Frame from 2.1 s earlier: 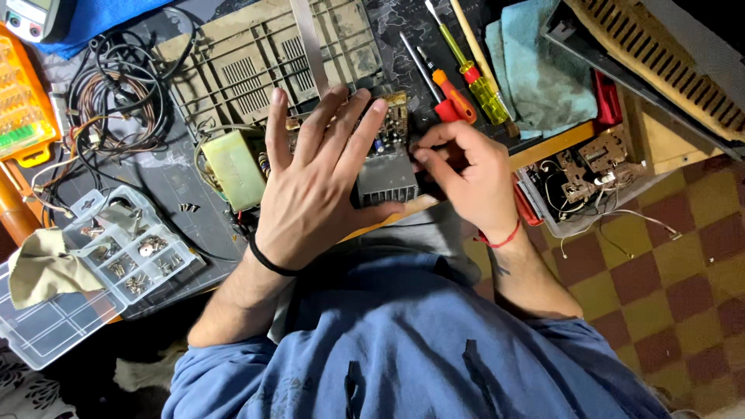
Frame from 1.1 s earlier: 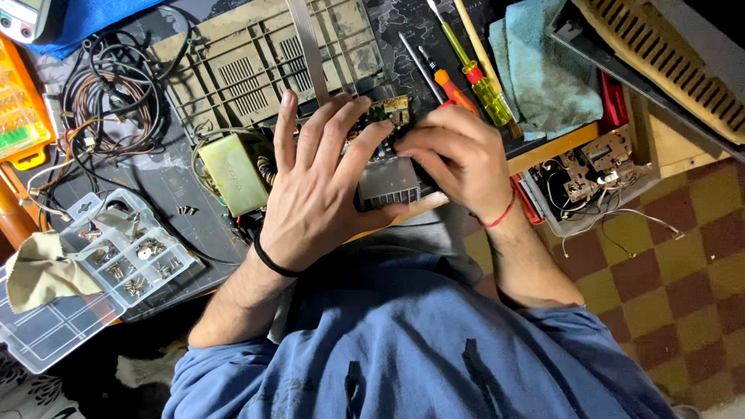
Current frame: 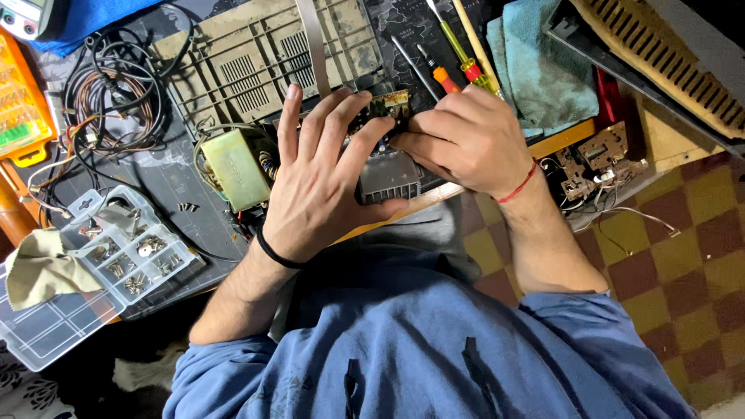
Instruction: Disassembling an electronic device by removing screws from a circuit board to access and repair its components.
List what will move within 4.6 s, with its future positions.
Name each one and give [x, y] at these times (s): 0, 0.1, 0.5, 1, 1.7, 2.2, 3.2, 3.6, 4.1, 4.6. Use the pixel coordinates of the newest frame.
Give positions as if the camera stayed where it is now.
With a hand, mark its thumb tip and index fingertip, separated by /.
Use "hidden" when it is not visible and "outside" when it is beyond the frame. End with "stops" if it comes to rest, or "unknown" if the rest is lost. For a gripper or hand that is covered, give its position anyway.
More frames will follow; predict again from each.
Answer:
large red-handled screwdriver: [428, 88] [428, 88] [428, 88] [428, 88] [428, 88] [428, 88] [428, 88] [428, 88] [445, 112] [487, 116]
right hand: [396, 135]/[398, 139] [401, 131]/[405, 139] [390, 128]/[413, 137] [388, 134]/[420, 136] [398, 142]/[422, 143] [403, 134]/[402, 150] [401, 128]/[401, 142] [398, 132]/[401, 144] [432, 127]/[454, 105] [488, 122]/[505, 105]

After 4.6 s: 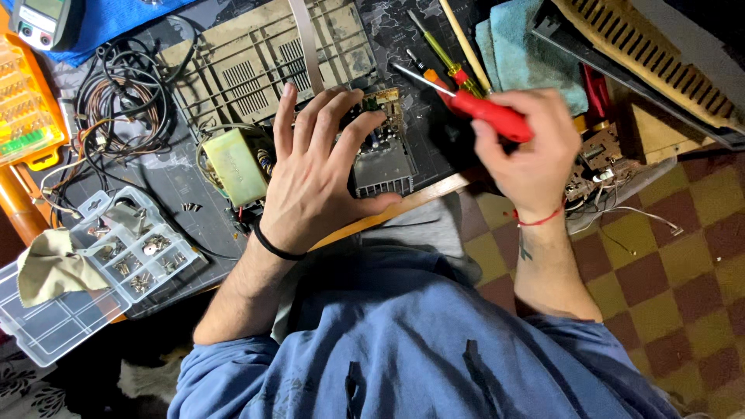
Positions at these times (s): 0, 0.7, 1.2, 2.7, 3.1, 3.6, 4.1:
large red-handled screwdriver: [473, 106] [473, 186] [475, 189] [460, 209] [461, 193] [473, 187] [497, 122]
right hand: [479, 117]/[494, 100] [481, 214]/[504, 180] [486, 214]/[511, 185] [461, 232]/[486, 199] [466, 217]/[487, 180] [483, 208]/[505, 175] [526, 126]/[545, 92]

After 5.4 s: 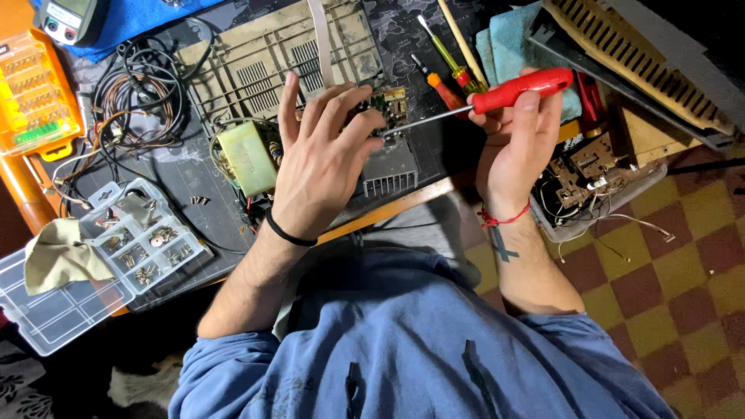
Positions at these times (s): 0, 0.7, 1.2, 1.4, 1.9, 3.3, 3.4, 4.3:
large red-handled screwdriver: [491, 100] [494, 102] [524, 122] [475, 118] [440, 105] [432, 100] stops
small metal screw: hidden [379, 117] [425, 118] [425, 118] [425, 118] [417, 130] hidden hidden
left hand: [381, 138]/[377, 125] [376, 133]/[365, 131] [379, 134]/[375, 118] [389, 139]/[381, 112] [413, 193]/[385, 112] [407, 187]/[385, 95] [409, 185]/[384, 95] [405, 191]/[387, 103]
right hand: [529, 97]/[526, 76] [532, 106]/[536, 86] [548, 136]/[576, 111] [472, 140]/[499, 128] [431, 132]/[458, 95] [434, 125]/[427, 121] [434, 131]/[428, 128] [426, 142]/[420, 138]

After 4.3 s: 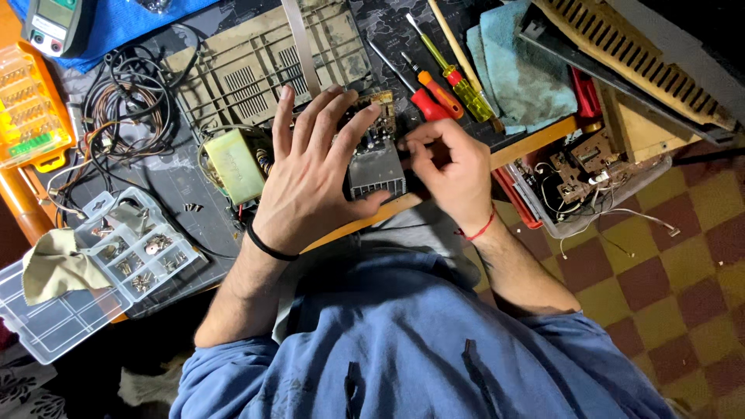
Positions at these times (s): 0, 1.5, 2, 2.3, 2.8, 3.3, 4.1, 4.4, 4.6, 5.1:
left hand: [397, 195]/[374, 108] [391, 214]/[354, 134] [382, 216]/[341, 167] [381, 216]/[348, 169] [375, 215]/[344, 172] [378, 219]/[347, 170] [374, 222]/[343, 171] [370, 200]/[350, 169] [366, 196]/[349, 170] [352, 184]/[348, 171]
right hand: [418, 144]/[412, 141] [413, 147]/[411, 146] [411, 149]/[410, 146] [413, 151]/[410, 148] [413, 153]/[409, 149] [417, 154]/[412, 150] [414, 150]/[406, 147] [411, 153]/[405, 149] [412, 158]/[403, 150] [415, 166]/[397, 149]

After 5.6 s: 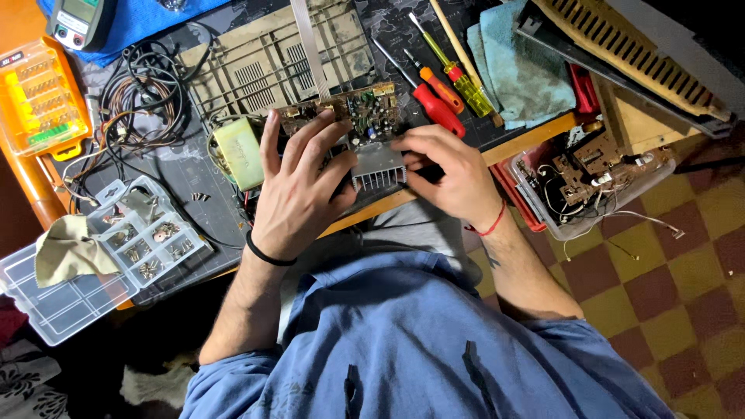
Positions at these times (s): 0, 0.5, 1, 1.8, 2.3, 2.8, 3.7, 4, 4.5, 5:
left hand: [354, 173]/[351, 160] [355, 178]/[349, 161] [349, 176]/[349, 157] [347, 163]/[349, 157] [380, 214]/[356, 151] [376, 195]/[344, 98] [377, 198]/[346, 95] stops
right hand: [404, 170]/[396, 145] [400, 169]/[395, 151] [398, 166]/[398, 147] [402, 168]/[403, 144] [414, 135]/[412, 134] [402, 125]/[400, 129] [406, 124]/[407, 130] [404, 124]/[404, 128] [407, 124]/[388, 131] [413, 126]/[425, 130]

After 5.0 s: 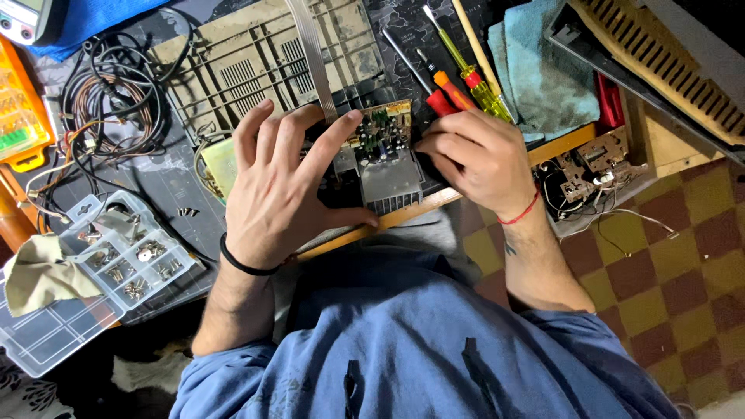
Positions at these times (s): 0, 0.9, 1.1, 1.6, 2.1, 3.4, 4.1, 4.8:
large red-handled screwdriver: [440, 104] [468, 114] [507, 124] [530, 157] [513, 158] stops
left hand: [385, 226]/[354, 112] [385, 230]/[350, 114] [387, 228]/[352, 113] [387, 241]/[350, 114] [383, 236]/[338, 133] [364, 224]/[354, 158] stops
right hand: [423, 143]/[437, 148] [470, 123]/[484, 110] [522, 145]/[557, 120] [580, 171]/[598, 127] [547, 176]/[571, 136] [541, 190]/[562, 150] [546, 188]/[569, 145] [547, 182]/[566, 143]

